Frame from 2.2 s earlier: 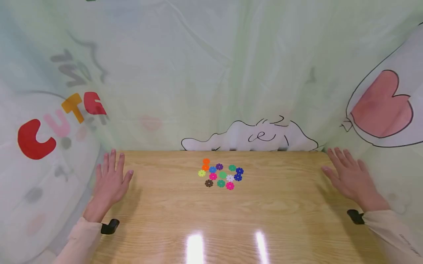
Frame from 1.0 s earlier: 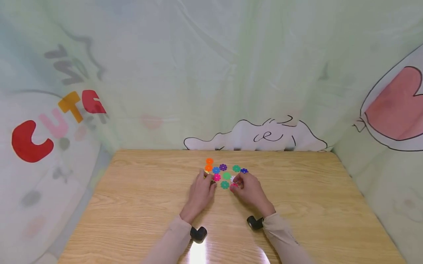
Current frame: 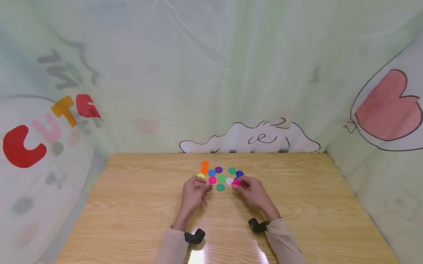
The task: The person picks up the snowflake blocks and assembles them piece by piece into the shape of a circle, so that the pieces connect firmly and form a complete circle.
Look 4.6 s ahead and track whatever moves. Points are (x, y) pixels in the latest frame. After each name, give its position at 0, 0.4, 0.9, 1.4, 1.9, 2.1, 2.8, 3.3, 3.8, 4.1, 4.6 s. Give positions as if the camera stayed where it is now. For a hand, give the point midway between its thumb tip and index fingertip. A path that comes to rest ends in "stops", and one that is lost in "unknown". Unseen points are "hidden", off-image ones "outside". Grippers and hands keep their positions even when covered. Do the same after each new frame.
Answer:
brown snowflake block: (209, 188) (216, 175) (220, 178) (221, 180) (223, 182) (222, 182) (210, 176) (212, 178) (214, 180) (215, 182) (217, 184)
pink snowflake block: (237, 183) (228, 172) (228, 176) (228, 178) (227, 180) (225, 179) (214, 170) (214, 171) (217, 174) (219, 175) (223, 178)
teal snowflake block: (221, 187) (221, 187) (221, 187) (221, 187) (221, 187) (221, 187) (221, 187) (224, 187) (227, 168) (230, 167) (232, 169)
left hand: (219, 182) (224, 172) (227, 178) (229, 181) (231, 182) (230, 181) (219, 172) (222, 172) (225, 174) (226, 174) (227, 177)
right hand: (243, 186) (237, 173) (238, 177) (237, 178) (237, 181) (236, 180) (231, 183) (231, 188) (237, 166) (239, 167) (240, 169)

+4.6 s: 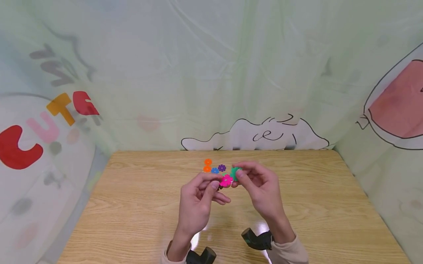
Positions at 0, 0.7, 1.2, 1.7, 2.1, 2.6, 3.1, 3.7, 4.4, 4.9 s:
brown snowflake block: (220, 187) (222, 189) (215, 190) (209, 191) (209, 195) (208, 195) (216, 198) (216, 201) (216, 203) (220, 207)
pink snowflake block: (226, 181) (227, 182) (223, 186) (214, 184) (213, 187) (210, 187) (218, 189) (217, 191) (216, 193) (220, 197)
teal snowflake block: (235, 174) (232, 174) (227, 175) (217, 175) (216, 178) (214, 178) (220, 178) (221, 182) (222, 184) (230, 187)
dark blue snowflake block: hidden hidden hidden (241, 179) (243, 181) (242, 180) (230, 171) (227, 177) (226, 180) (231, 183)
left hand: (231, 180) (233, 182) (235, 179) (224, 176) (223, 176) (223, 175) (229, 176) (230, 179) (231, 180) (235, 184)
right hand: (245, 171) (243, 173) (243, 167) (257, 175) (256, 179) (254, 181) (241, 173) (238, 178) (241, 179) (245, 183)

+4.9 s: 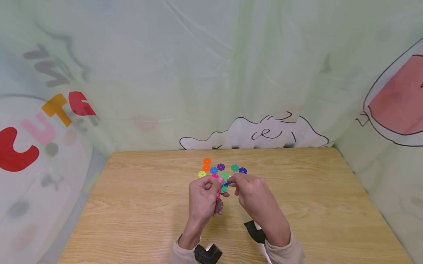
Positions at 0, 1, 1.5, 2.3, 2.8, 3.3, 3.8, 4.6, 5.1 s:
brown snowflake block: (219, 207) (219, 194) (220, 197) (220, 199) (219, 202) (220, 204) (223, 198) (227, 190) (228, 183)
pink snowflake block: (218, 197) (215, 186) (216, 189) (219, 192) (218, 195) (218, 197) (217, 190) (221, 187) (221, 183)
teal snowflake block: (224, 188) (214, 178) (215, 179) (219, 182) (219, 184) (219, 188) (216, 181) (213, 182) (212, 182)
dark blue snowflake block: (227, 183) (213, 171) (215, 173) (220, 173) (222, 176) (220, 178) (213, 172) (208, 174) (205, 175)
dark blue snowflake block: (243, 171) (242, 171) (244, 173) (230, 167) (230, 170) (226, 172) (218, 164) (206, 165) (201, 169)
left hand: (233, 183) (222, 176) (224, 176) (226, 177) (227, 181) (225, 182) (223, 176) (219, 172) (221, 172)
right hand: (244, 183) (252, 171) (255, 174) (241, 167) (239, 171) (235, 171) (240, 160) (239, 179) (243, 182)

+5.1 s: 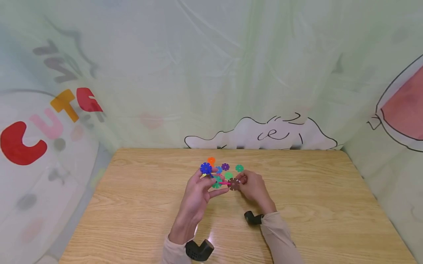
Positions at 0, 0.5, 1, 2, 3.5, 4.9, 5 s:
brown snowflake block: (233, 184) (235, 194) (236, 204) (233, 213) (235, 207) (235, 215) (235, 215)
pink snowflake block: (226, 183) (227, 189) (229, 197) (226, 206) (227, 202) (228, 209) (228, 208)
teal snowflake block: (217, 182) (219, 184) (221, 191) (220, 197) (220, 196) (221, 201) (221, 200)
dark blue snowflake block: (211, 176) (218, 177) (221, 182) (221, 188) (219, 188) (221, 191) (221, 191)
dark blue snowflake block: (206, 169) (215, 168) (222, 172) (223, 179) (220, 180) (224, 182) (224, 182)
white snowflake block: (239, 181) (237, 166) (232, 166) (229, 174) (224, 171) (230, 176) (229, 176)
light green snowflake block: (229, 176) (229, 176) (229, 176) hidden hidden (237, 168) (237, 168)
left hand: (226, 173) (229, 172) (231, 175) (234, 179) (229, 178) (235, 180) (235, 180)
right hand: (247, 182) (245, 167) (244, 164) (243, 171) (239, 185) (247, 164) (247, 164)

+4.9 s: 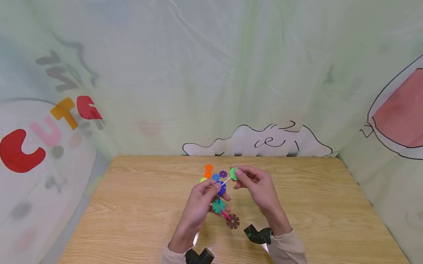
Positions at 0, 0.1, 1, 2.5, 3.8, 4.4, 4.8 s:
brown snowflake block: (233, 221) (233, 221) (230, 218) (219, 211) (227, 221) (230, 223) (231, 226)
pink snowflake block: (225, 215) (225, 215) (225, 213) (212, 207) (219, 218) (221, 220) (222, 222)
teal snowflake block: (219, 207) (219, 207) (221, 207) (207, 202) (211, 213) (213, 215) (214, 216)
dark blue snowflake block: (219, 197) (219, 197) (222, 198) (204, 194) (208, 203) (211, 205) (211, 207)
dark blue snowflake block: (221, 188) (221, 188) (223, 188) (202, 187) (209, 196) stops
white snowflake block: (227, 181) (227, 181) (230, 183) (204, 178) (209, 187) stops
light green snowflake block: (234, 174) (234, 174) (237, 176) (209, 171) (214, 180) (217, 181) (217, 182)
teal snowflake block: (237, 175) (237, 175) (237, 175) (237, 175) (245, 179) (225, 177) (225, 180)
left hand: (232, 186) (232, 186) (235, 190) (215, 182) (222, 182) (226, 183) (226, 183)
right hand: (244, 170) (244, 170) (248, 174) (250, 167) (251, 179) (237, 176) (237, 179)

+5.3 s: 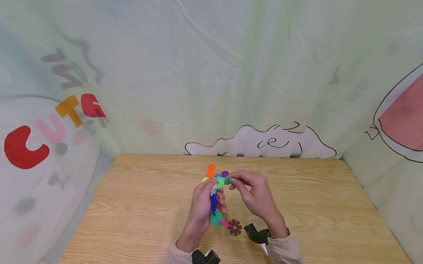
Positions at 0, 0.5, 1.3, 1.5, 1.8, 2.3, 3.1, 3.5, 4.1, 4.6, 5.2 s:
brown snowflake block: (235, 227) (233, 228) (216, 218) (219, 218) (222, 219) (223, 219) (223, 220) (226, 222) (227, 217) (226, 216) (223, 219)
pink snowflake block: (225, 224) (224, 225) (208, 215) (212, 215) (214, 216) stops
teal snowflake block: (217, 219) (216, 220) (199, 211) (204, 211) (206, 212) (207, 212) (207, 213) (209, 214) (212, 213) hidden hidden
dark blue snowflake block: (213, 209) (207, 206) (197, 202) (201, 203) (203, 204) (203, 203) (204, 205) (206, 206) hidden hidden hidden
dark blue snowflake block: (213, 199) (216, 201) (197, 194) (200, 195) (203, 196) (203, 195) (204, 196) (206, 197) (200, 197) (204, 202) (202, 194)
white snowflake block: (214, 190) (207, 188) (197, 186) (200, 187) (203, 187) (204, 187) (204, 189) hidden hidden hidden hidden
light green snowflake block: (220, 183) (222, 185) (203, 178) (206, 179) (209, 180) (209, 181) (209, 182) (212, 183) (215, 187) (212, 189) (206, 184)
teal snowflake block: (227, 181) (227, 183) (209, 177) (212, 177) (214, 178) (215, 179) (215, 179) (217, 180) (221, 182) (224, 188) (220, 182)
pink snowflake block: (219, 185) (219, 185) (219, 185) (219, 185) (218, 184) (224, 189) (223, 188) (231, 174) (232, 180) (235, 183) (228, 179)
left hand: (229, 184) (231, 186) (213, 180) (214, 180) (216, 181) (218, 181) (218, 181) (222, 182) (224, 188) (228, 193) (224, 186)
right hand: (239, 180) (240, 182) (232, 179) (230, 187) (228, 190) (234, 190) (234, 187) (240, 176) (241, 182) (242, 183) (237, 178)

